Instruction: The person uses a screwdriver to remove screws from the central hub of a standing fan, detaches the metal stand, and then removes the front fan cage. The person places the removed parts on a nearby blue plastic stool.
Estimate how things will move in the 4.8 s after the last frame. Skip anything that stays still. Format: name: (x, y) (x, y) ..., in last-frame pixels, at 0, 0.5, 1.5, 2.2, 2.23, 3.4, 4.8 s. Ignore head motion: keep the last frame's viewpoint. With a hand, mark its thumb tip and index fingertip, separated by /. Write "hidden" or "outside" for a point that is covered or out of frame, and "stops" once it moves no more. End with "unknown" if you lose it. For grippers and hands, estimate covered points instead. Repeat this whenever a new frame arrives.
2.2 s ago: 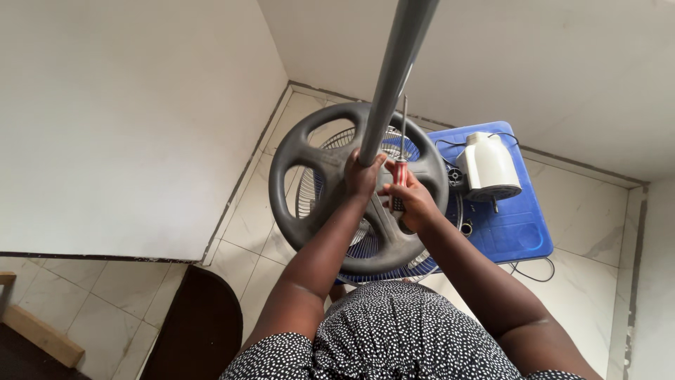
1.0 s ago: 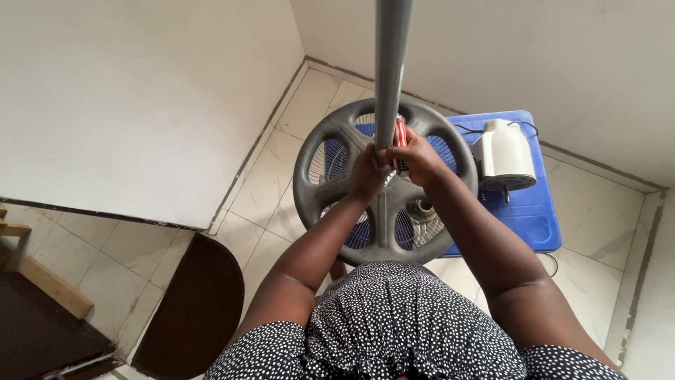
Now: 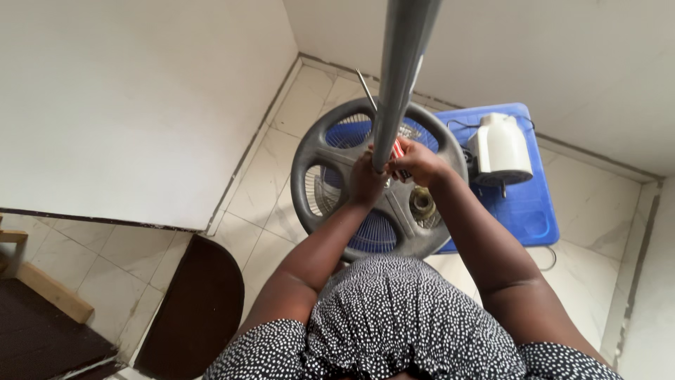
red-handled screwdriver: (395, 146) (439, 183) (423, 206) (420, 206) (419, 205) (398, 191) (397, 189)
left hand: (391, 166)/(381, 156) (387, 185)/(382, 172) (386, 208)/(360, 165) (389, 208)/(363, 165) (389, 208)/(363, 165) (387, 206)/(376, 175) (386, 196)/(391, 189)
right hand: (387, 168)/(377, 148) (440, 211)/(439, 182) (439, 221)/(442, 210) (434, 219)/(427, 212) (433, 218)/(427, 211) (398, 193)/(403, 178) (407, 194)/(402, 172)

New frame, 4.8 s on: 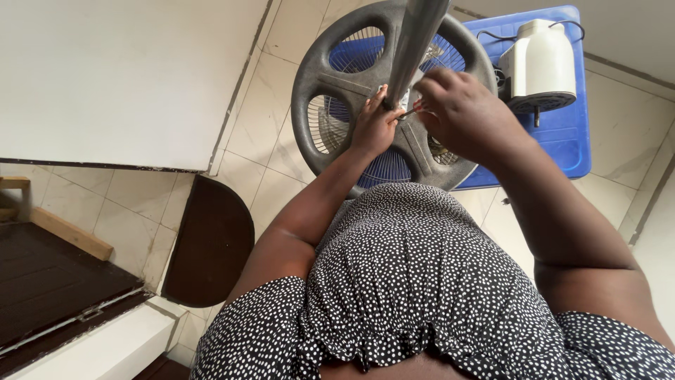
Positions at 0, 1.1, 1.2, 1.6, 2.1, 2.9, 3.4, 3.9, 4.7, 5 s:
red-handled screwdriver: (416, 108) (415, 111) (410, 114) (416, 112) (411, 115) (422, 116) stops
left hand: (398, 120)/(404, 111) (398, 126)/(398, 111) (401, 127)/(401, 112) (402, 122)/(402, 113) (410, 124)/(407, 106) stops
right hand: (427, 113)/(422, 86) (435, 120)/(423, 110) (434, 123)/(417, 111) (421, 106)/(436, 85) (436, 126)/(415, 118) (427, 130)/(428, 109) (442, 142)/(422, 122) (435, 131)/(432, 121) (426, 131)/(429, 106) (441, 133)/(430, 113)

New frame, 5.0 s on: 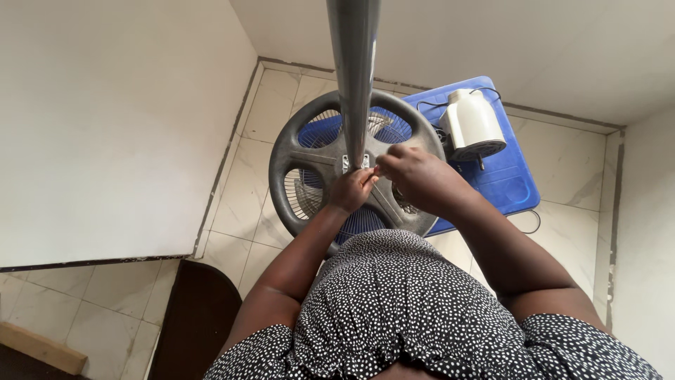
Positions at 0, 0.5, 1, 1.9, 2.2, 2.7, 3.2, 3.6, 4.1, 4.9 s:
right hand: (392, 182)/(379, 167) (383, 174)/(381, 165) (384, 173)/(387, 158) (390, 183)/(384, 163) (383, 168)/(386, 152) (383, 166)/(396, 151) (380, 172)/(393, 153) (378, 179)/(386, 150) (375, 182)/(386, 151) (388, 184)/(385, 165)

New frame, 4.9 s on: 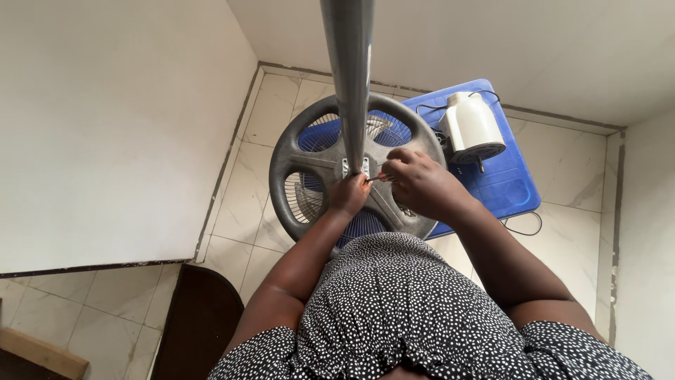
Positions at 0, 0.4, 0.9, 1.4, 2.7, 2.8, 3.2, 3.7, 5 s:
red-handled screwdriver: (382, 176) (382, 175) (385, 172) (377, 180) (406, 170) (414, 168) (474, 167) (490, 196) (446, 181)
left hand: (371, 182)/(366, 182) (369, 185)/(370, 177) (370, 182)/(368, 179) (370, 181)/(365, 184) (373, 183)/(366, 183) (373, 183)/(366, 183) (383, 181)/(375, 184) (409, 184)/(412, 190) (373, 175)/(382, 179)
right hand: (390, 186)/(387, 167) (394, 183)/(384, 169) (391, 179)/(394, 161) (391, 193)/(379, 172) (426, 171)/(426, 160) (439, 168)/(441, 154) (521, 152)/(518, 140) (497, 169)/(500, 162) (468, 166)/(479, 164)

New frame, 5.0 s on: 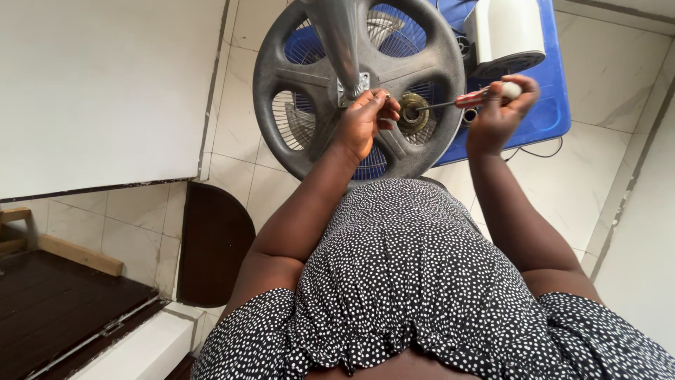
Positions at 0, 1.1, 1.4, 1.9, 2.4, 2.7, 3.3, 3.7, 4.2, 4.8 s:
red-handled screwdriver: (467, 101) (468, 120) (454, 122) (444, 123) (464, 125) stops
small metal screw: (387, 96) (406, 104) (409, 109) (410, 114) (417, 110) (410, 108) (402, 113) (395, 114) stops
left hand: (379, 94)/(389, 98) (398, 101)/(402, 105) (401, 104)/(404, 109) (405, 110)/(406, 113) (415, 110)/(414, 112) (408, 106)/(407, 108) (367, 87)/(388, 83) (361, 84)/(395, 77) (359, 87)/(397, 83) (364, 91)/(403, 90)
right hand: (497, 81)/(511, 78) (495, 116)/(509, 117) (478, 117)/(492, 116) (460, 119)/(486, 111) (414, 119)/(417, 111) (409, 112)/(412, 109) (410, 118)/(408, 110) (406, 112)/(401, 104) (402, 114)/(394, 111) (395, 111)/(388, 125)

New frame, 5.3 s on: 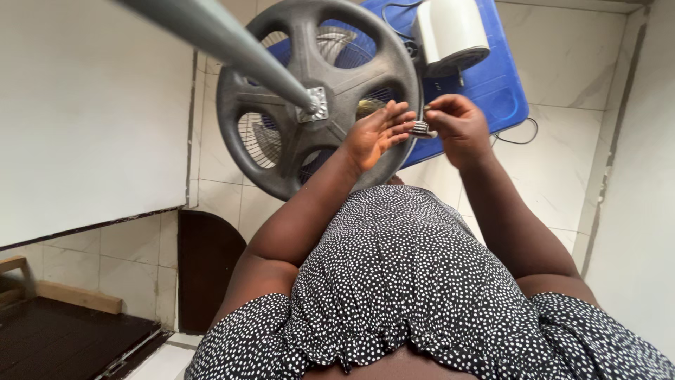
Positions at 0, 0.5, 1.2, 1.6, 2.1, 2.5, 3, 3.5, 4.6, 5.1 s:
red-handled screwdriver: (417, 128) (417, 128) (417, 128) (417, 128) (397, 124) (417, 117) (296, 136) (278, 134) (267, 136) (247, 137)
small metal screw: (427, 108) (462, 118) (456, 115) hidden hidden hidden hidden hidden hidden hidden
left hand: (387, 104)/(406, 107) (466, 101)/(468, 100) (461, 110)/(461, 102) (412, 116)/(420, 107) (331, 123)/(335, 120) (315, 121)/(312, 115) (332, 127)/(323, 104) stops
right hand: (434, 112)/(435, 104) (460, 118)/(462, 117) (453, 116)/(458, 114) (469, 103)/(468, 102) (419, 134)/(422, 114) (452, 105)/(466, 96) (355, 122)/(370, 105) (343, 116)/(361, 100) (330, 117)/(353, 98) (317, 119)/(332, 79)

